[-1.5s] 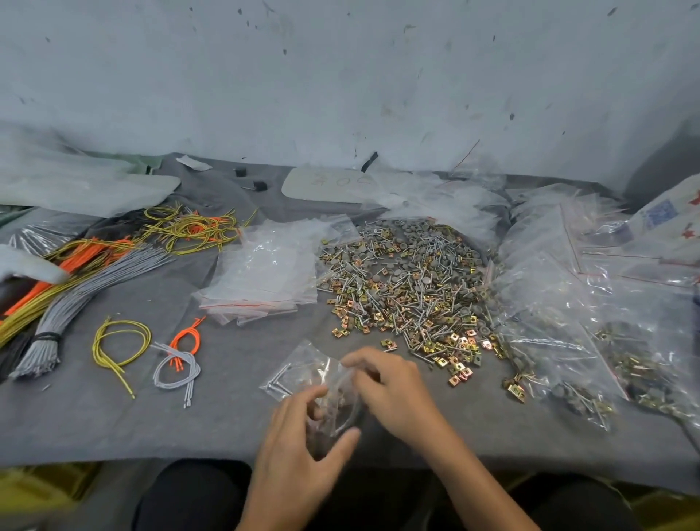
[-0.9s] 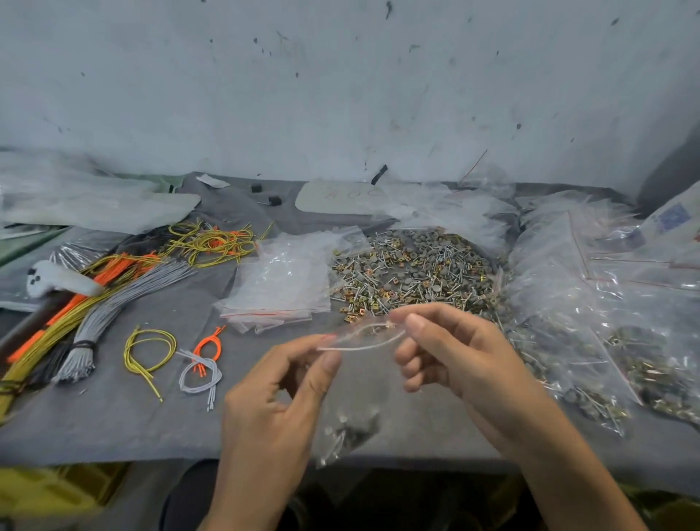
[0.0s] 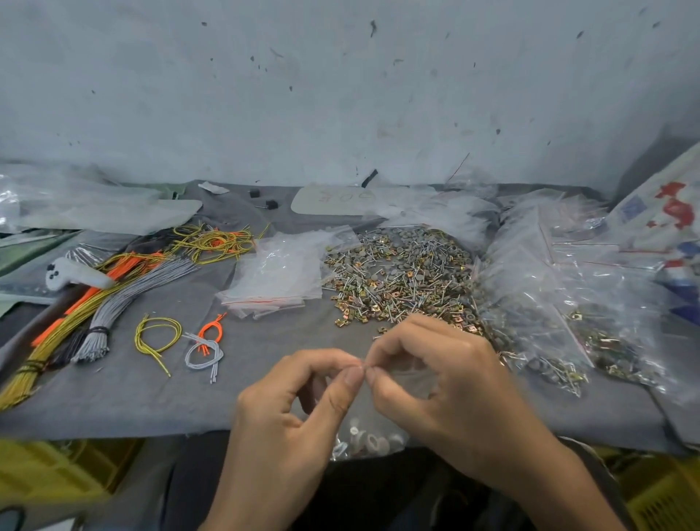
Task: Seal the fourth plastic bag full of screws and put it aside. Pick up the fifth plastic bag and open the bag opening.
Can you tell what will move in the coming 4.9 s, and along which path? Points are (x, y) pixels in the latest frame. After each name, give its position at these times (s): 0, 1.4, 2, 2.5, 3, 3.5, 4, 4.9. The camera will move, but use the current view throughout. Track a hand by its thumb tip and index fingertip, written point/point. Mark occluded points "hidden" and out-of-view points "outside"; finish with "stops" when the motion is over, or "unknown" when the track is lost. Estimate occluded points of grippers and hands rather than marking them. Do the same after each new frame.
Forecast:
clear zip bag with screws: (370, 425) (465, 378) (559, 317) (560, 313) (550, 308) stops
clear zip bag with red seal: hidden hidden hidden hidden (277, 270) (281, 273) (287, 273) (317, 330)
left hand: (357, 376)/(358, 363) (469, 346)/(462, 341) (347, 377)/(356, 360) (343, 363)/(350, 351) (278, 306)/(272, 282) (286, 305)/(286, 309) (288, 277)/(282, 280) (354, 358)/(363, 339)
right hand: (368, 370)/(373, 373) (434, 386)/(443, 399) (571, 277)/(584, 290) (525, 298)/(545, 282) (476, 307)/(480, 293) (392, 364)/(387, 363) (382, 358)/(378, 360) (346, 350)/(345, 335)

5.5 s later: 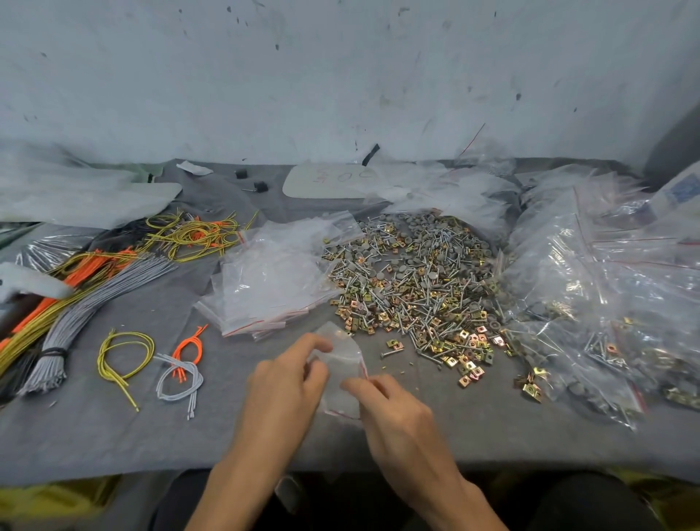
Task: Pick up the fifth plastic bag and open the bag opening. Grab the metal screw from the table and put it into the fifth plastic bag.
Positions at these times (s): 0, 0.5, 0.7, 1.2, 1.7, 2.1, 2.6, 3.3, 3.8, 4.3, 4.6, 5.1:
clear zip bag with red seal: (331, 374) (306, 369) (310, 365) (300, 360) (299, 360) (298, 361) (296, 363) (296, 361) (292, 361) (296, 362) stops
left hand: (319, 362)/(333, 341) (341, 384)/(348, 367) (335, 384)/(349, 365) (329, 378)/(333, 365) (337, 380)/(339, 364) (338, 380)/(342, 365) (336, 381)/(340, 365) (331, 380)/(342, 359) stops
right hand: (358, 401)/(339, 387) (339, 409)/(335, 394) (354, 405)/(333, 370) (338, 397)/(322, 381) (401, 331)/(389, 333) (400, 343)/(398, 344) (402, 339)/(390, 334) (340, 373)/(345, 375) (339, 385)/(340, 379) (445, 380)/(440, 374) (460, 387)/(462, 375) (458, 387)/(457, 383)

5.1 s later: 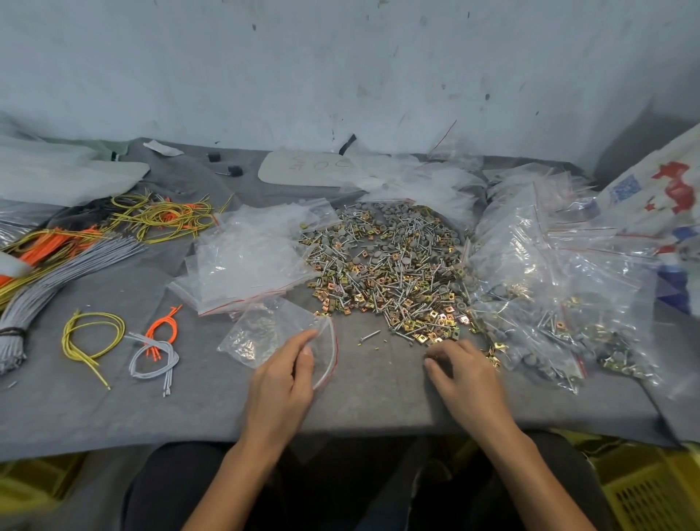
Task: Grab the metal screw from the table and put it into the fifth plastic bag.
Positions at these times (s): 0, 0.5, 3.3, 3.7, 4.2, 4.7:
left hand: (305, 351)/(316, 333) (309, 330)/(319, 314) unknown

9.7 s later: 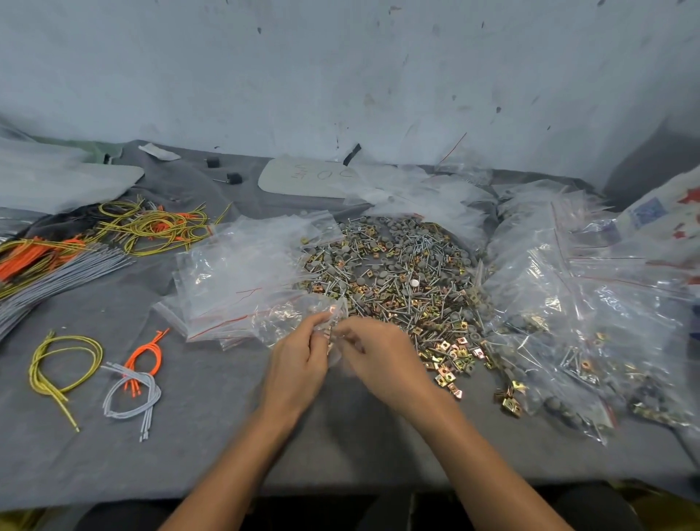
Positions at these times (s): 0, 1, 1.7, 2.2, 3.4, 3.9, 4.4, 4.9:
right hand: (340, 340)/(331, 335) (408, 346)/(409, 342) (361, 338)/(355, 332) (363, 324)/(356, 317) (335, 327)/(340, 326) (396, 324)/(400, 328) (421, 347)/(430, 360) (336, 335)/(346, 347)

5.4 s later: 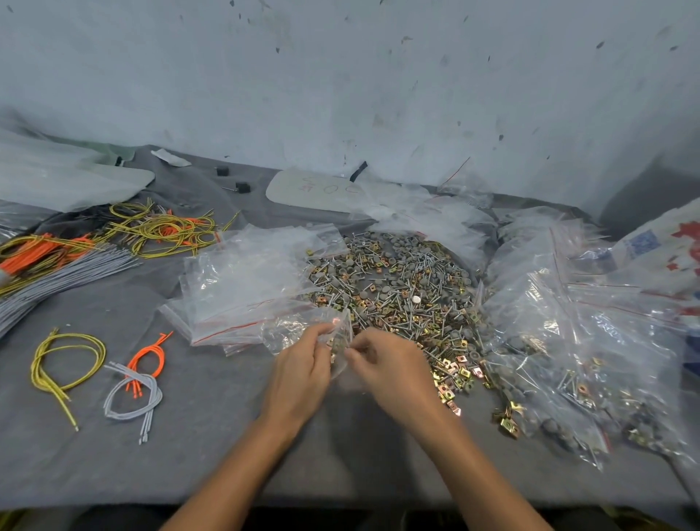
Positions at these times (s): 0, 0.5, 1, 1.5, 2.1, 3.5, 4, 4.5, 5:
right hand: (347, 347)/(353, 351) (401, 385)/(427, 399) (356, 358)/(360, 368) (403, 319)/(404, 324) (411, 314)/(410, 322) (403, 327)/(400, 328) (415, 319)/(413, 329) (336, 350)/(331, 345) (409, 327)/(402, 325)

